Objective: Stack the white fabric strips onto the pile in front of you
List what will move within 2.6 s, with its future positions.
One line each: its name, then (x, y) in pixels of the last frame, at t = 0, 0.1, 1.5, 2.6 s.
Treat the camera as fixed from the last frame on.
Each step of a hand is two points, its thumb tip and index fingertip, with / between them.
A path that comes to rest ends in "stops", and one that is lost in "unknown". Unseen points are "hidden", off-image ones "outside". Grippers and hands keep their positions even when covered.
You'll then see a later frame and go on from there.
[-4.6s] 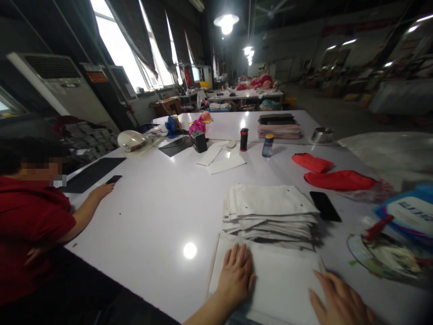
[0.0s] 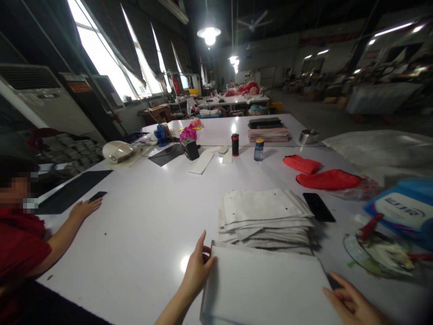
left hand: (213, 256)/(204, 232) (214, 256)/(204, 232) (216, 254)/(209, 236) (249, 298)/(250, 265)
right hand: (327, 291)/(330, 277) (326, 291)/(329, 277) (323, 289)/(326, 278) (265, 293)/(263, 265)

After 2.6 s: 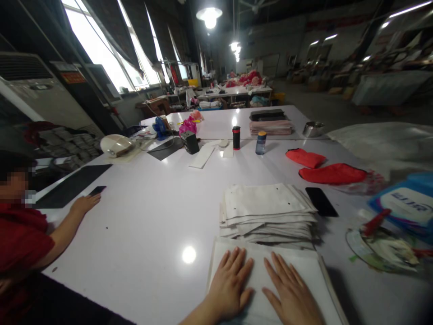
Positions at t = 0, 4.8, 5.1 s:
left hand: (250, 293)/(252, 261) (219, 267)/(218, 256) (220, 267)/(218, 256)

